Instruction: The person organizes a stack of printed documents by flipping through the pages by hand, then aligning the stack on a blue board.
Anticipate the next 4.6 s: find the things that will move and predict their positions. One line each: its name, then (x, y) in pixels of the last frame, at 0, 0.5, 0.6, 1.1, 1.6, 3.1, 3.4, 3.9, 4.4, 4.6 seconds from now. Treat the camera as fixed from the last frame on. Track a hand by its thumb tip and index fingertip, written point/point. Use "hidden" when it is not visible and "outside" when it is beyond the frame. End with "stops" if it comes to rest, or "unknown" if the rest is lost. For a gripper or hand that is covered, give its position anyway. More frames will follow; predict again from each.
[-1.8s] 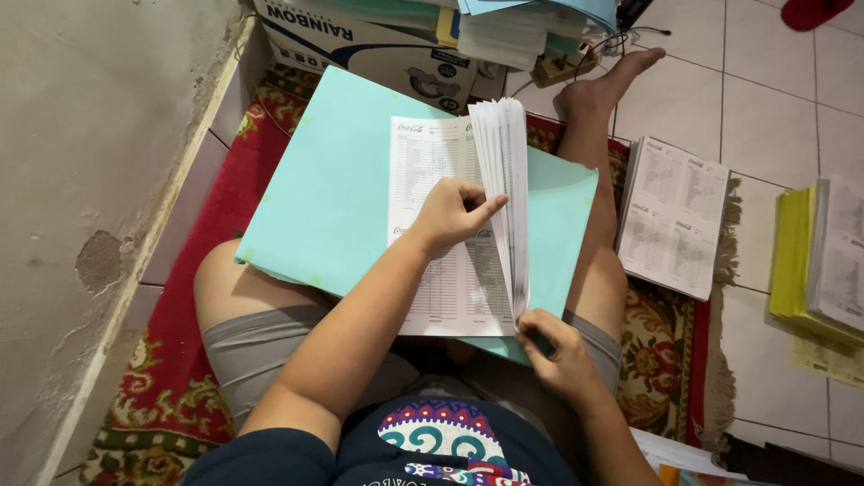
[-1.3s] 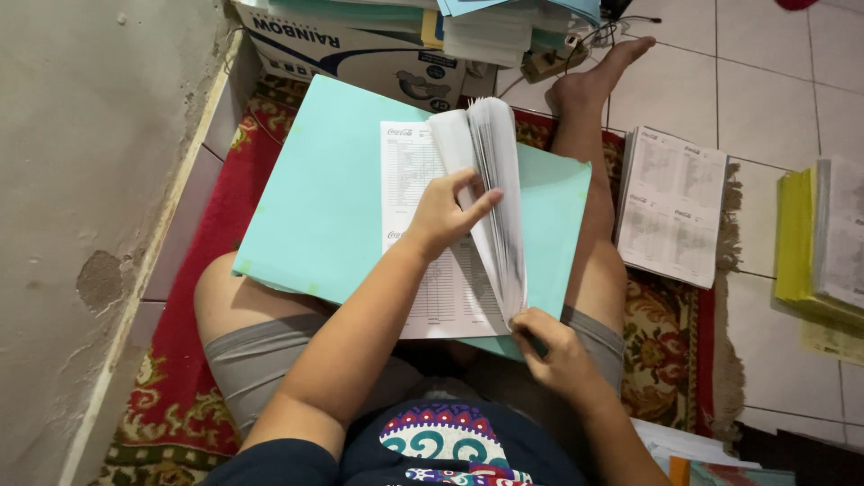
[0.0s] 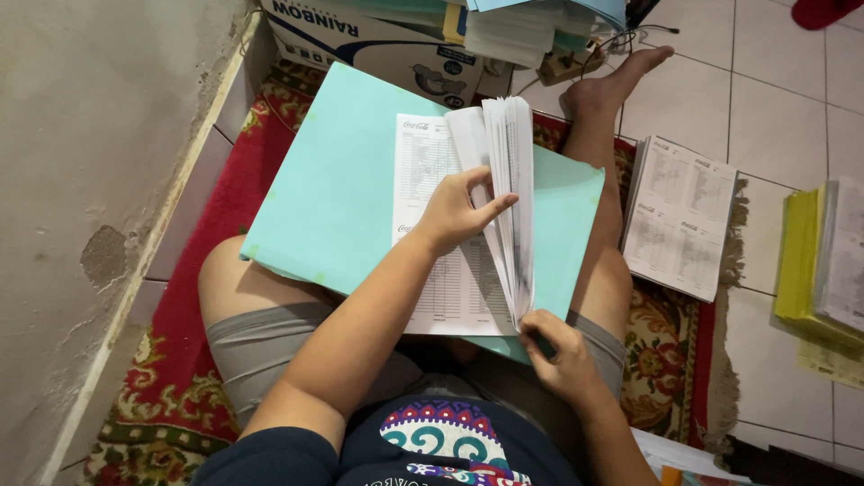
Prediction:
left hand: (517, 196)/(501, 200) (516, 196)/(511, 188) (515, 194)/(509, 188) (482, 190)/(494, 195) (518, 199)/(487, 199) (510, 199)/(486, 202) (508, 199)/(485, 202) (508, 200)/(486, 196) (501, 197)/(481, 173) (490, 200)/(501, 201)

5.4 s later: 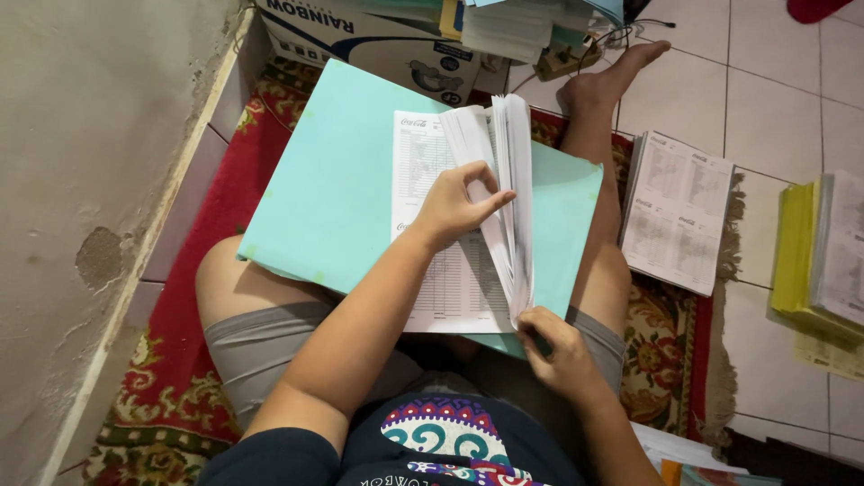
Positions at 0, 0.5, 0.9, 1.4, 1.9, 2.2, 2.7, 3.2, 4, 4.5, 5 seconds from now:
left hand: (515, 194)/(494, 198) (514, 195)/(491, 199) (511, 195)/(491, 198) (509, 195)/(490, 197) (518, 190)/(490, 204) (515, 192)/(492, 203) (510, 192)/(490, 202) (496, 191)/(493, 202) (508, 189)/(488, 201) (487, 194)/(505, 175) (509, 187)/(491, 201)

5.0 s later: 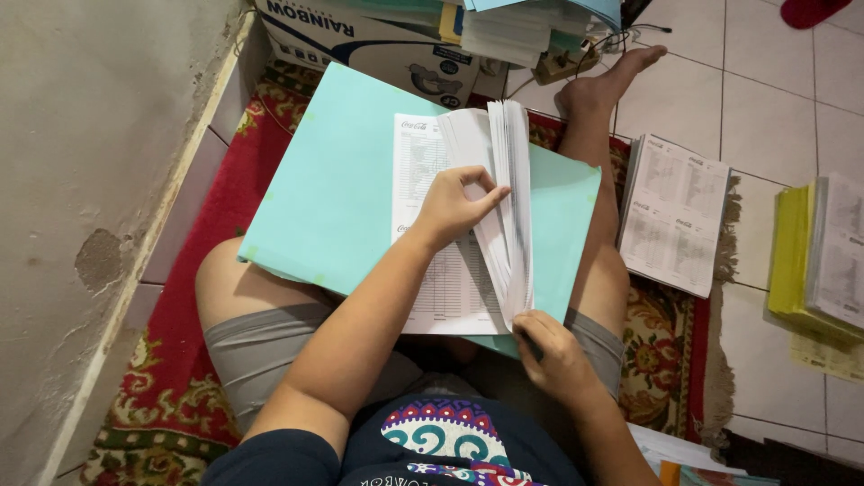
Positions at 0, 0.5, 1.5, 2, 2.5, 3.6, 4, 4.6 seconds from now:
left hand: (509, 189)/(491, 202) (495, 193)/(484, 168) (513, 191)/(493, 199) (508, 191)/(492, 199) (510, 180)/(493, 189) (504, 182)/(480, 190) (493, 188)/(476, 184) (514, 182)/(492, 191)

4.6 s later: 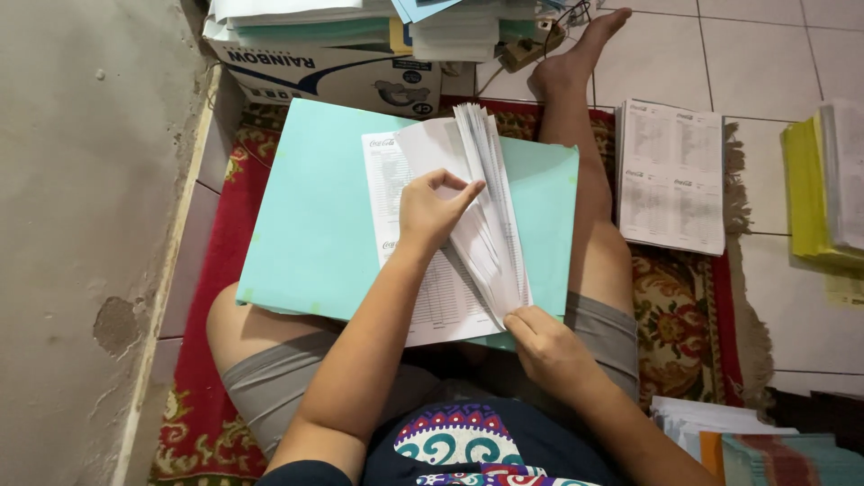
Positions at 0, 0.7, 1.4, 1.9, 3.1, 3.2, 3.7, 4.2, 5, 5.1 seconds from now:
first stack of white printed forms: (477, 209) (475, 215) (458, 234) (448, 226) (670, 172) (670, 173) (678, 156) stops
left hand: (483, 183)/(465, 195) (472, 192)/(455, 179) (426, 178)/(411, 132) (318, 168)/(340, 172) (379, 156)/(387, 170) (379, 156)/(387, 169) (389, 157)/(392, 168) stops
right hand: (523, 332)/(505, 323) (517, 328)/(503, 325) (540, 226)/(522, 220) (510, 277)/(510, 243) (706, 217)/(705, 203) (705, 217)/(705, 202) (598, 159)/(591, 153) (446, 40)/(441, 44) outside/(418, 11) outside/(419, 9)

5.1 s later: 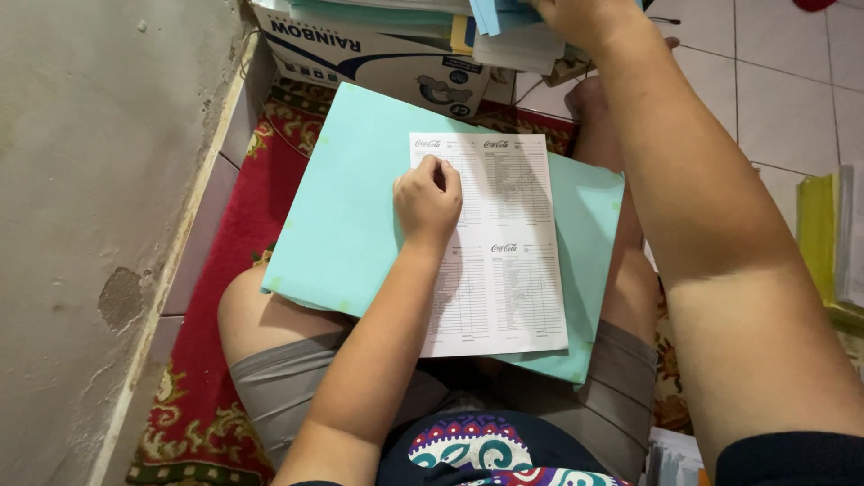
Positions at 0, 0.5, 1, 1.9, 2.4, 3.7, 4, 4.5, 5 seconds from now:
blue paper sheet: (502, 9) (489, 80) (621, 149) (702, 215) stops
left hand: (445, 166)/(443, 181) (464, 167)/(459, 151) (517, 207)/(526, 209) (517, 221)/(512, 223) (518, 219)/(513, 228) (518, 217)/(517, 225) (518, 217)/(516, 227) (550, 240)/(522, 242) (544, 237)/(514, 245)
right hand: (526, 11)/(522, 25) (494, 217)/(495, 215) (637, 269)/(638, 282) (712, 283)/(720, 298) (559, 332)/(578, 298) (549, 366)/(545, 356) (560, 364)/(558, 355) stops

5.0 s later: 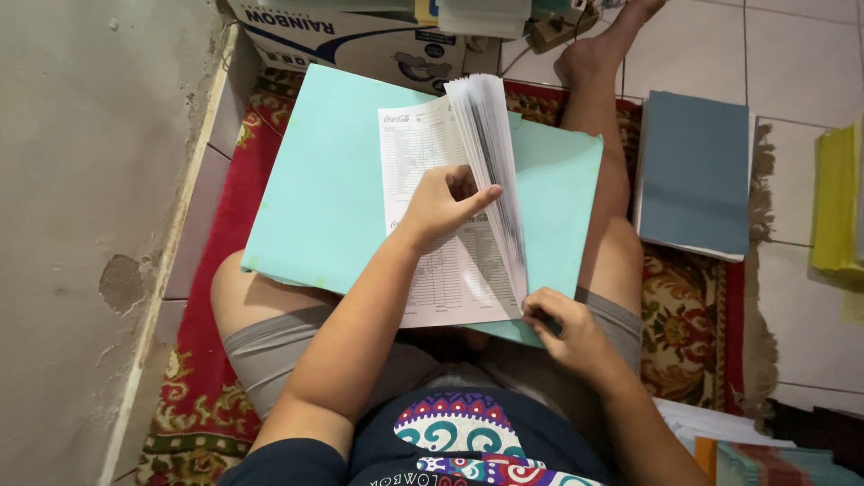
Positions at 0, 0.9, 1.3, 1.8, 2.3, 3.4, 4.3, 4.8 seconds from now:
left hand: (497, 194)/(471, 205) (493, 193)/(470, 206) (495, 191)/(459, 209) (495, 192)/(460, 208) (494, 192)/(471, 202) (497, 195)/(474, 195) (491, 192)/(479, 201) (472, 183)/(474, 191)

